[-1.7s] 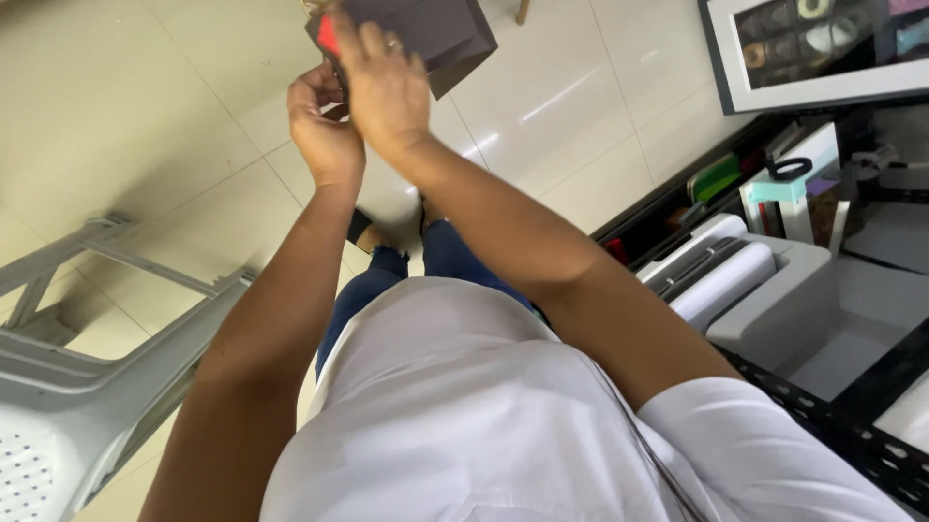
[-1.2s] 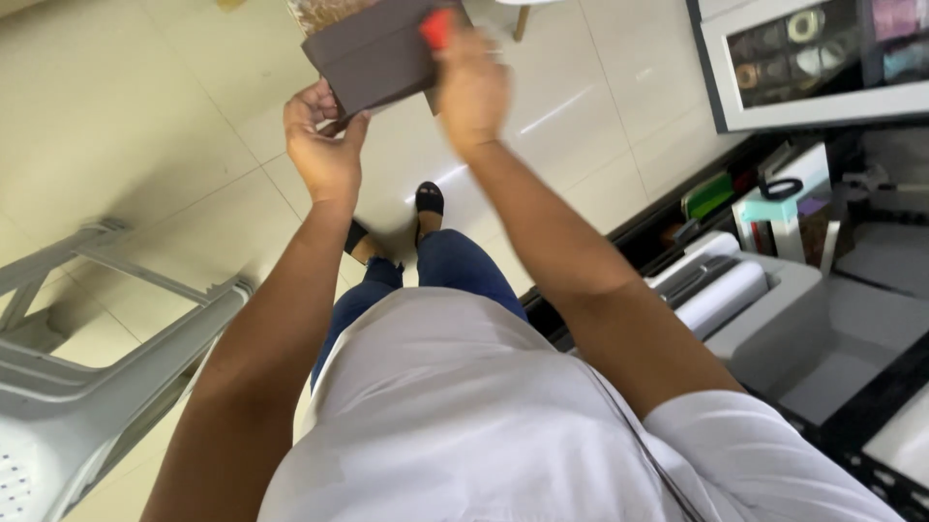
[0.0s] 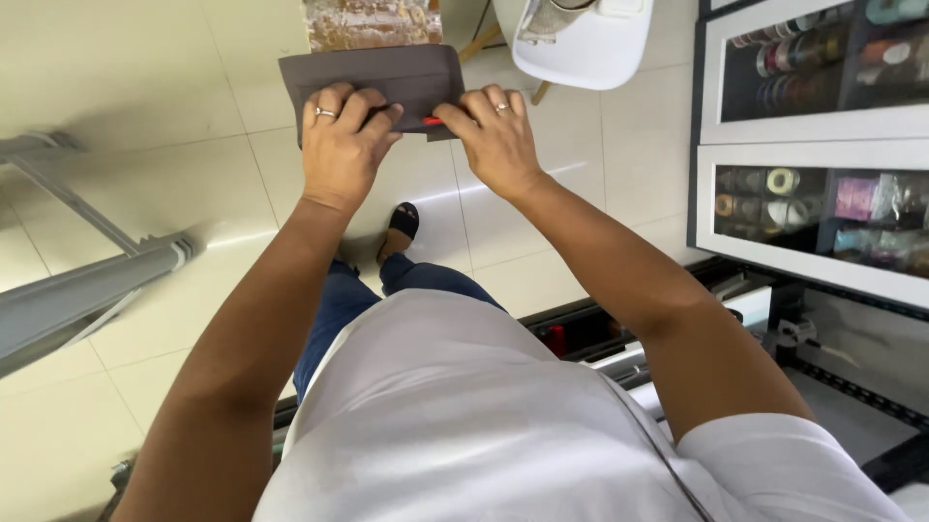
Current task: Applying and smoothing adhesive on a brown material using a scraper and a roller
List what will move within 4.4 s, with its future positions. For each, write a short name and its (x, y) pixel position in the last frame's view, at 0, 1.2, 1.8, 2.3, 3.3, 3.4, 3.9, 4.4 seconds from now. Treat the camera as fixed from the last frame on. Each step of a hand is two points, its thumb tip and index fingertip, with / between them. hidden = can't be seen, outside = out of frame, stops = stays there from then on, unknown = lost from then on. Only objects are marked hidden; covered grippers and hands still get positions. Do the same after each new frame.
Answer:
brown sheet partly glued around a white box: (377, 84) (379, 84) (371, 89) (388, 79) (336, 60) (339, 60) (342, 68) (341, 80)
red plastic scraper: (434, 120) hidden outside stops
left hand: (400, 130)/(395, 107) (379, 120)/(370, 99) (377, 151)/(360, 94) (383, 140)/(309, 64) (372, 159)/(418, 100) (367, 157)/(415, 104) (368, 141)/(412, 106) (375, 122)/(410, 114)

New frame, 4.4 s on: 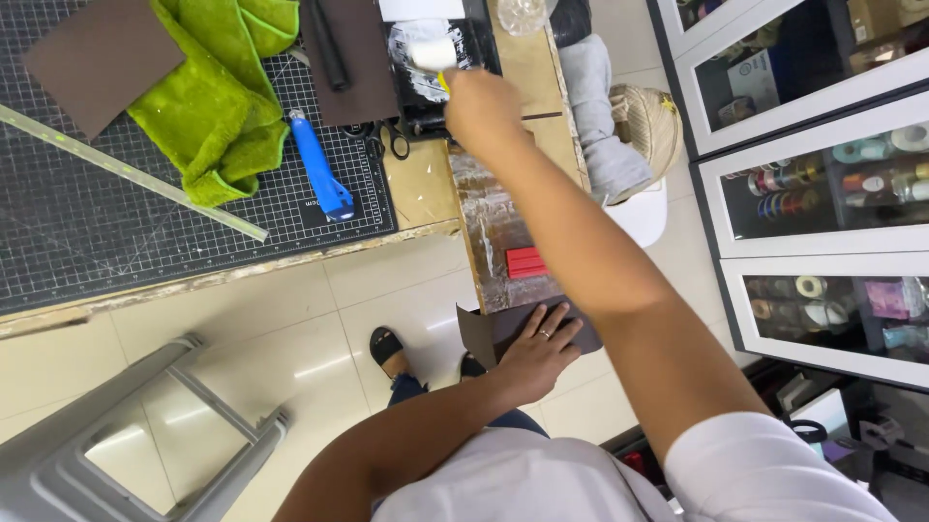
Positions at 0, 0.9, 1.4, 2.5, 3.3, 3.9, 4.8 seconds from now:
brown sheet partly glued around a white box: (515, 331) (532, 330) (493, 375) (473, 375) (469, 355) stops
small white roller with yellow handle: (437, 65) (541, 143) (756, 297) (600, 382) (633, 364) (640, 382) (665, 357)
left hand: (548, 361)/(572, 351) (590, 342)/(603, 313) (463, 380)/(471, 358) (533, 364)/(493, 354) (517, 358)/(482, 341) (517, 358)/(485, 340) (526, 357)/(475, 342)
right hand: (470, 92)/(452, 75) (526, 151)/(538, 146) (768, 344)/(777, 316) (647, 380)/(632, 376) (672, 365)/(661, 362) (680, 385)/(668, 381) (704, 362)/(696, 356)

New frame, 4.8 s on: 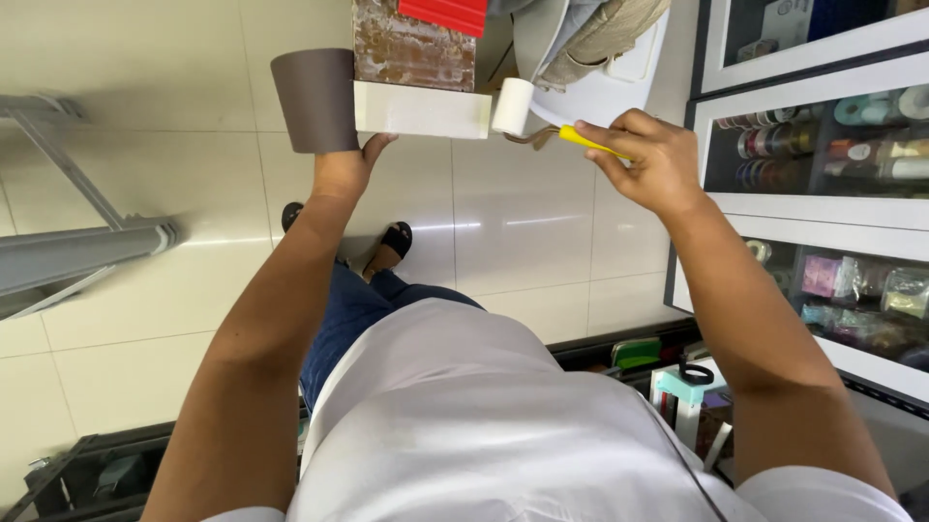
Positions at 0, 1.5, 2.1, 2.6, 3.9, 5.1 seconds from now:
brown sheet partly glued around a white box: (316, 99) (331, 113) (327, 110) (329, 112) (323, 101) (174, 36)
small white roller with yellow handle: (540, 128) (362, 117) (354, 136) (365, 97) (488, 173) hidden
left hand: (392, 133)/(335, 99) (393, 144)/(372, 114) (393, 141)/(370, 107) (392, 143)/(373, 126) (392, 143)/(348, 102) (252, 114)/(235, 74)
right hand: (584, 147)/(575, 128) (373, 187)/(381, 147) (355, 198)/(368, 161) (368, 172)/(381, 134) (496, 222)/(508, 191) unknown

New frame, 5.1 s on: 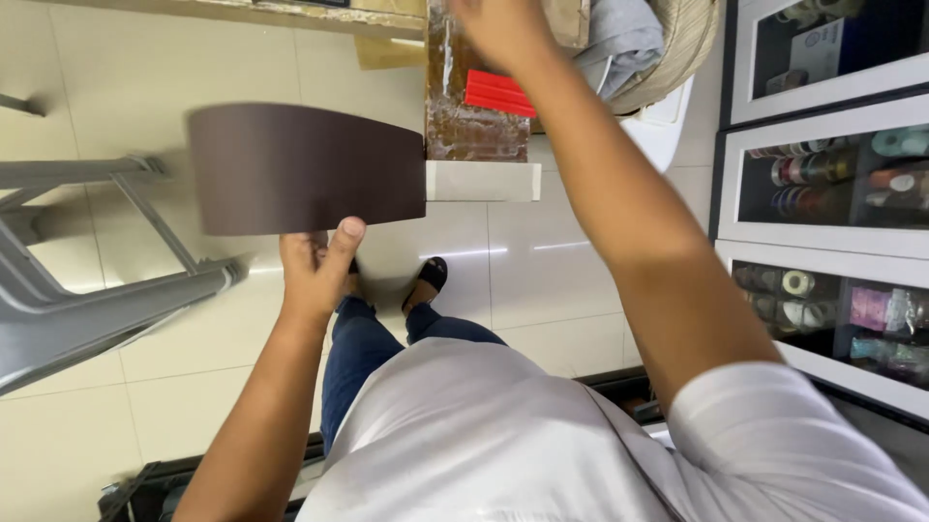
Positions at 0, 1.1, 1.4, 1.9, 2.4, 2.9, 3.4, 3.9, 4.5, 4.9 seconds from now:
brown sheet partly glued around a white box: (308, 167) (526, 186) (528, 185) (505, 184) (480, 185) (471, 167) (477, 174) (472, 174) (479, 171) (492, 172)
red plastic scraper: (499, 93) (499, 93) (499, 93) (499, 93) (492, 91) (438, 182) (431, 183) (434, 141) (535, 163) (570, 173)
left hand: (363, 223)/(347, 187) (431, 191)/(430, 190) (437, 191)/(432, 186) (440, 188)/(433, 186) (442, 189)/(430, 187) (404, 165)/(420, 167) (437, 160)/(414, 163) (426, 113)/(418, 156) (418, 166)/(425, 158) (419, 165)/(426, 160)

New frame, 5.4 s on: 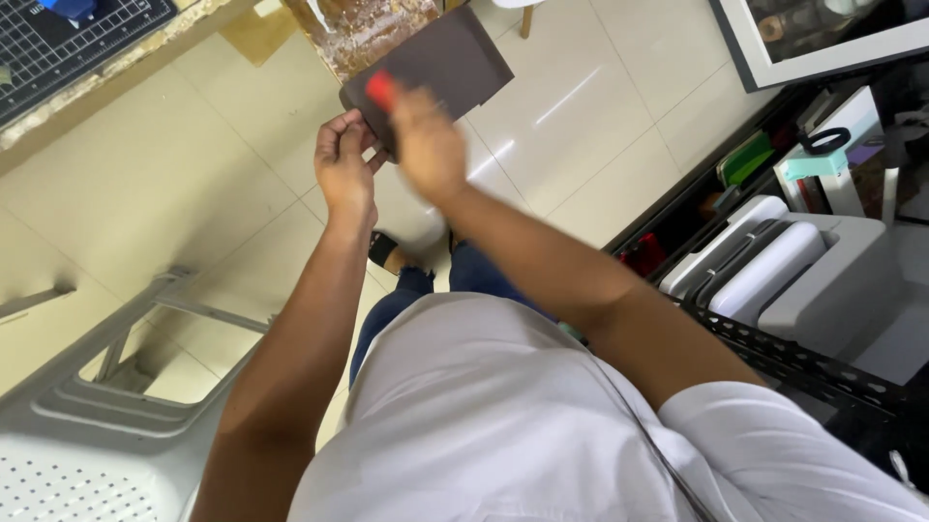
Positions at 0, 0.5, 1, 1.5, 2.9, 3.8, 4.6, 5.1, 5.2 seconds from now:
red plastic scraper: (382, 90) (403, 65) (461, 52) (384, 120) (454, 69) (397, 74) (453, 59) (497, 46) (499, 35)
left hand: (356, 125)/(359, 115) (358, 128)/(359, 114) (365, 125)/(361, 110) (372, 125)/(358, 110) (417, 139)/(359, 109) (367, 132)/(329, 101) (417, 141)/(329, 96) (473, 132)/(450, 88) (487, 123)/(458, 88)
right hand: (420, 105)/(415, 69) (424, 97)/(419, 62) (464, 92)/(466, 55) (418, 138)/(413, 103) (466, 97)/(469, 66) (418, 98)/(416, 68) (472, 85)/(463, 52) (494, 52)/(493, 48) (501, 47)/(499, 38)

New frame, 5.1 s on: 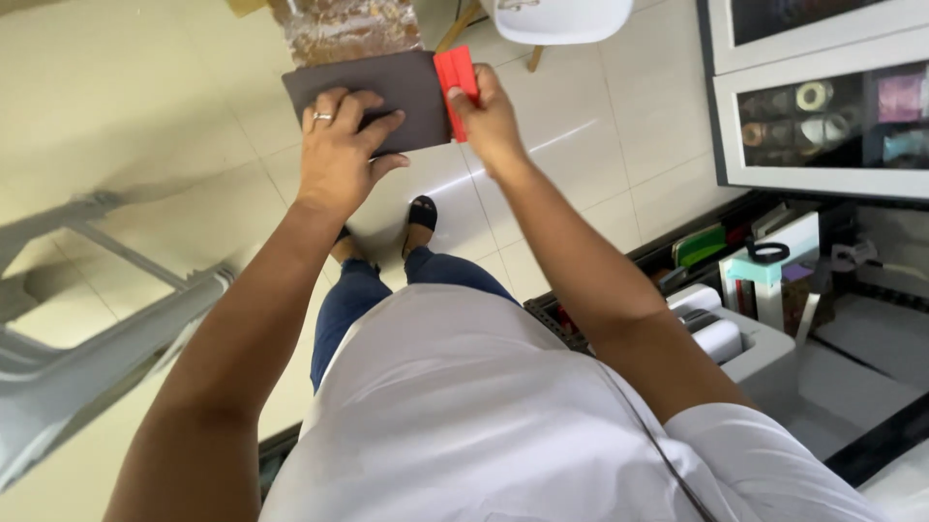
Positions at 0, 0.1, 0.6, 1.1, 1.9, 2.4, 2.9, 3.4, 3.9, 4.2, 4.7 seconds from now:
brown sheet partly glued around a white box: (380, 101) (380, 104) (376, 96) (379, 101) (351, 98) (357, 106) (372, 104) (369, 108) (375, 102) (364, 103) (362, 106)
red plastic scraper: (457, 84) (460, 75) (418, 79) (412, 73) (379, 104) (325, 94) (313, 129) (364, 83) (308, 102) (377, 96) (413, 73)
left hand: (409, 162)/(394, 112) (422, 159)/(402, 115) (397, 132)/(388, 114) (392, 136)/(377, 111) (366, 142)/(265, 111) (380, 145)/(284, 109) (374, 142)/(289, 111) (384, 144)/(293, 112) (387, 142)/(296, 112) (380, 144)/(289, 115) (361, 151)/(282, 112)
right hand: (453, 89)/(453, 85) (460, 86)/(459, 77) (448, 77)/(422, 67) (431, 69)/(415, 65) (405, 86)/(379, 87) (366, 91)/(329, 86) (347, 114)/(315, 116) (383, 81)/(357, 65) (334, 99)/(297, 81) (400, 104)/(370, 61) (413, 98)/(408, 51)

